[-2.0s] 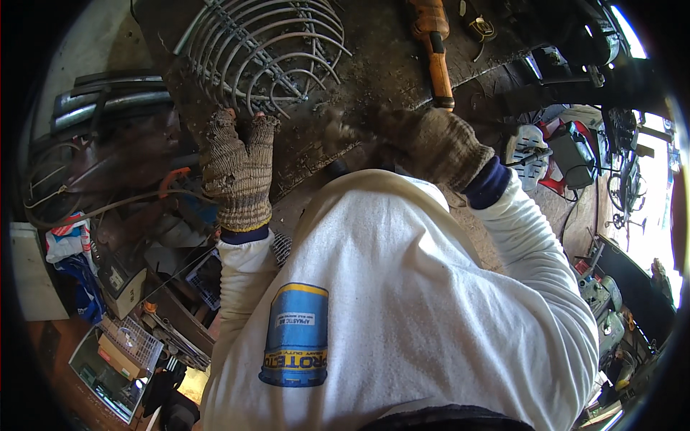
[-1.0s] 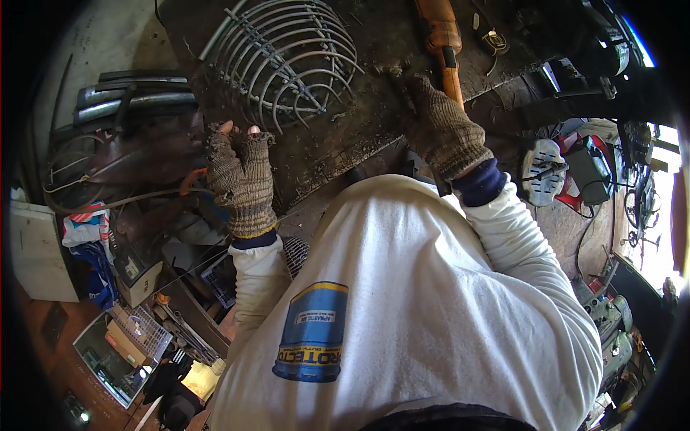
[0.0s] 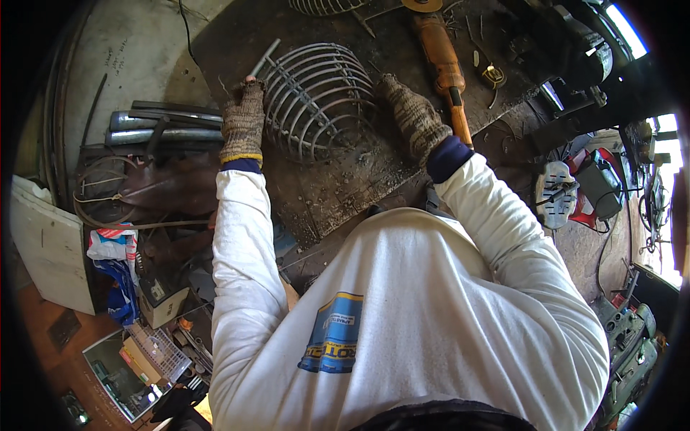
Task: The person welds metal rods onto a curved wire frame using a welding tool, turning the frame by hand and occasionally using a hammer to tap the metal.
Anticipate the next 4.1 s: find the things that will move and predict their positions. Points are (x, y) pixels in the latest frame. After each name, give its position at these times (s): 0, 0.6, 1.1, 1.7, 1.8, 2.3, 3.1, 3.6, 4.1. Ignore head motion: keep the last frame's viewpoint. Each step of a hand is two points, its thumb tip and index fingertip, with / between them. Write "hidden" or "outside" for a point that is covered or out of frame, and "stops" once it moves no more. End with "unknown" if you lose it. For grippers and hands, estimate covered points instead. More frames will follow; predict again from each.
curved wire cage frame: (318, 99) (295, 80) (279, 111) (282, 108) (267, 103) (281, 69) (350, 130) (336, 125) (268, 108)
metal hammer: (432, 156) (432, 156) (432, 156) (432, 156) (432, 156) (432, 156) (432, 156) (432, 156) (427, 141)
left hand: (253, 76)/(247, 88) (197, 91)/(223, 76) (184, 178)/(201, 140) (209, 186)/(225, 145) (202, 194)/(212, 155) (274, 153)/(253, 130) (192, 160)/(229, 107) (232, 178)/(244, 160) (174, 208)/(196, 191)
right hand: (379, 84)/(375, 79) (433, 51)/(403, 35) (396, 120)/(373, 95) (452, 83)/(379, 75) (432, 111)/(386, 86) (410, 109)/(357, 89) (449, 33)/(419, 32) (400, 23)/(391, 14) (402, 146)/(409, 105)

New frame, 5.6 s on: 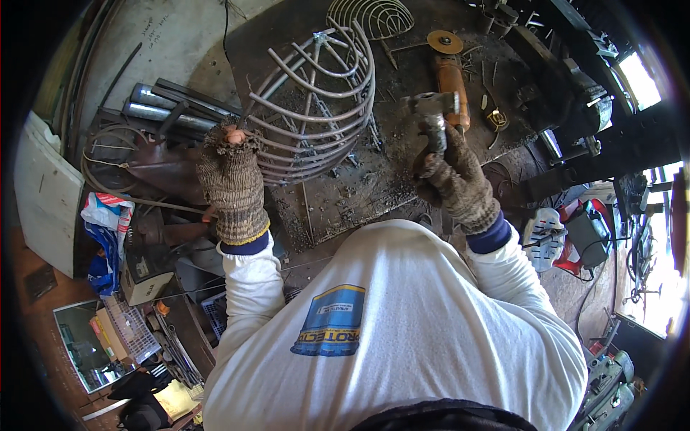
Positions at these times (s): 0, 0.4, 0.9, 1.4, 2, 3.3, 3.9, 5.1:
curved wire cage frame: (313, 106) (306, 107) (308, 115) (329, 133) (360, 136) (323, 119) (320, 132) (322, 122)
metal hammer: (437, 142) (422, 154) (420, 157) hidden hidden (428, 175) (428, 175) hidden
left hand: (237, 135)/(231, 127) (221, 131)/(226, 125) (228, 132)/(235, 131) (241, 146)/(243, 137) (224, 121)/(249, 105) (250, 81)/(255, 77) (280, 80)/(283, 74) (287, 67)/(286, 64)
right hand: (431, 153)/(423, 122) (417, 161)/(419, 137) (415, 161)/(415, 141) (446, 106)/(401, 96) (421, 111)/(401, 105) (403, 120)/(379, 115) (364, 154)/(355, 144) (370, 157)/(362, 145)

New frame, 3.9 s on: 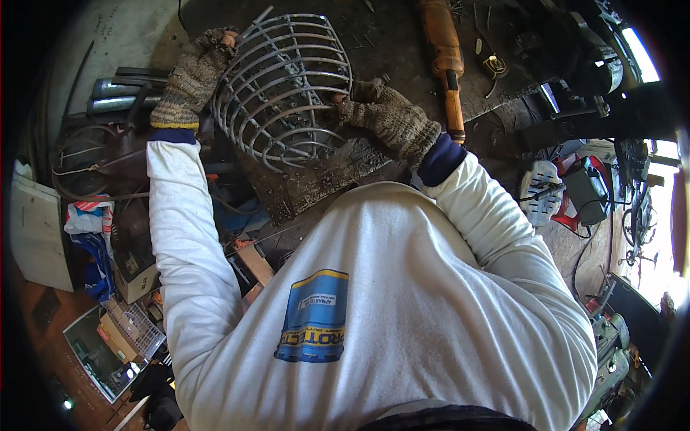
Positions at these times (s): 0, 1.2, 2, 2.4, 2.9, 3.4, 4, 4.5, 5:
curved wire cage frame: (282, 92) (285, 80) (297, 82) (298, 81) (301, 81) (298, 76) (293, 71) (302, 70) (291, 68)
left hand: (231, 43)/(235, 36) (239, 27)/(239, 25) (266, 17)/(258, 21) (269, 15)/(266, 15) (273, 24)/(264, 29) outside/(248, 3) (260, 1)/(226, 3) (265, 39)/(255, 36) (222, 44)/(236, 26)
right hand: (336, 110)/(326, 100) (343, 114)/(333, 101) (366, 90)/(362, 88) (364, 93)/(362, 87) (360, 95)/(362, 91) (365, 83)/(368, 76) (363, 79)/(368, 72) (370, 76)/(383, 56) (342, 92)/(346, 78)

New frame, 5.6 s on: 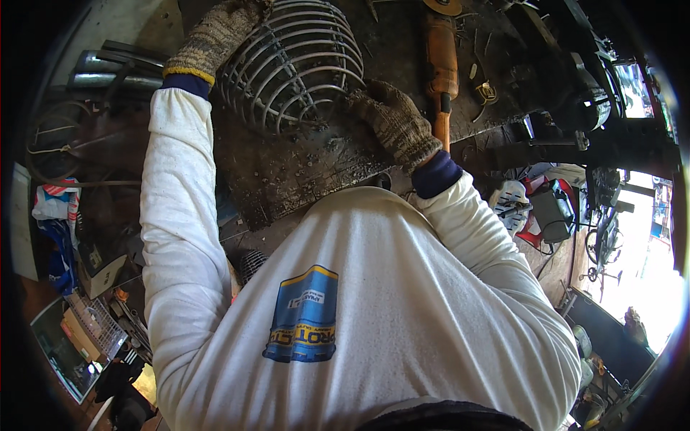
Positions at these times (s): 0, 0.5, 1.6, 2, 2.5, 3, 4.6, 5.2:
curved wire cage frame: (292, 65) (300, 60) (300, 73) (301, 76) (300, 75) (302, 74) (299, 82) (296, 81)
metal hammer: hidden hidden (389, 129) (387, 127) (390, 129) hidden (388, 79) (363, 85)
left hand: (250, 7)/(240, 3) outside (274, 24)/(245, 13) (275, 29)/(247, 12) (272, 30)/(250, 15) (268, 30)/(243, 17) (243, 36)/(260, 26) (244, 17)/(257, 12)
right hand: (347, 116)/(358, 89) (356, 94)/(357, 91) (369, 122)/(392, 85) (375, 131)/(390, 110) (374, 120)/(384, 89) (363, 95)/(356, 86) (403, 108)/(395, 65) (435, 60)/(397, 48)

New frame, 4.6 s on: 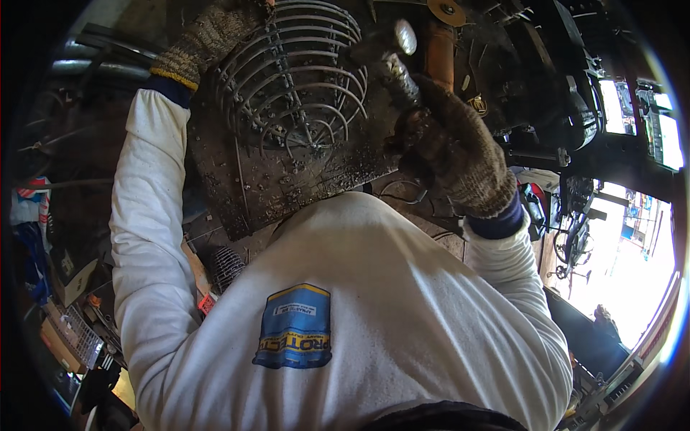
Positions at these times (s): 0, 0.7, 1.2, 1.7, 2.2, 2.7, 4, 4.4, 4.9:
metal hammer: (408, 97) (390, 104) (455, 75) (453, 77) (410, 141) (399, 144) stops
left hand: (240, 19)/(260, 11) outside (236, 0)/outside (245, 22)/(263, 9) (229, 26)/(250, 14) (218, 18)/(245, 4) (232, 13)/outside (216, 31)/(206, 10) (190, 110)/(181, 97)
right hand: (420, 131)/(412, 81) (469, 94)/(426, 68) (452, 136)/(422, 91) (461, 103)/(433, 67) (397, 137)/(397, 113) (363, 120)/(357, 108) (361, 117)/(350, 113) (406, 162)/(391, 142) (383, 157)/(379, 133)

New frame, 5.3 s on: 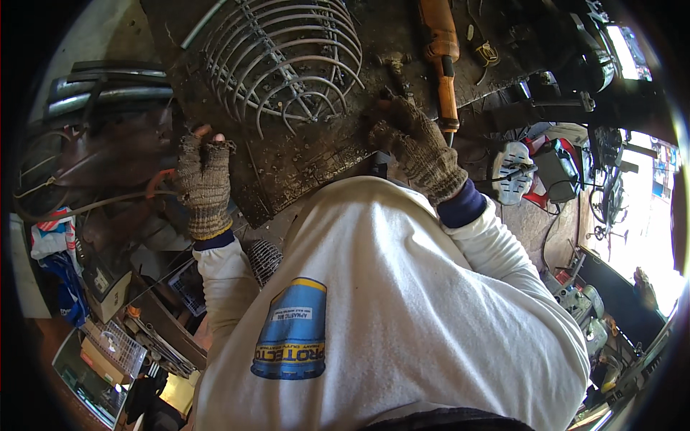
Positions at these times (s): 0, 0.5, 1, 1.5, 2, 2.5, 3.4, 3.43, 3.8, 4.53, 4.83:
left hand: (221, 139)/(211, 132) (241, 143)/(228, 134) (250, 144)/(234, 133) (253, 144)/(238, 134) (253, 148)/(244, 139) (249, 144)/(241, 136) (229, 145)/(208, 142) (237, 154)/(214, 151) (255, 181)/(231, 174) (220, 176)/(198, 169) (238, 182)/(215, 168)
right hand: (378, 133)/(377, 105) (371, 130)/(370, 105) (369, 131)/(370, 104) (370, 133)/(376, 104) (372, 131)/(377, 103) (379, 144)/(375, 110) (472, 144)/(459, 115) (472, 145)/(459, 118) (450, 143)/(443, 112) (500, 186)/(500, 185) (499, 173)/(498, 175)

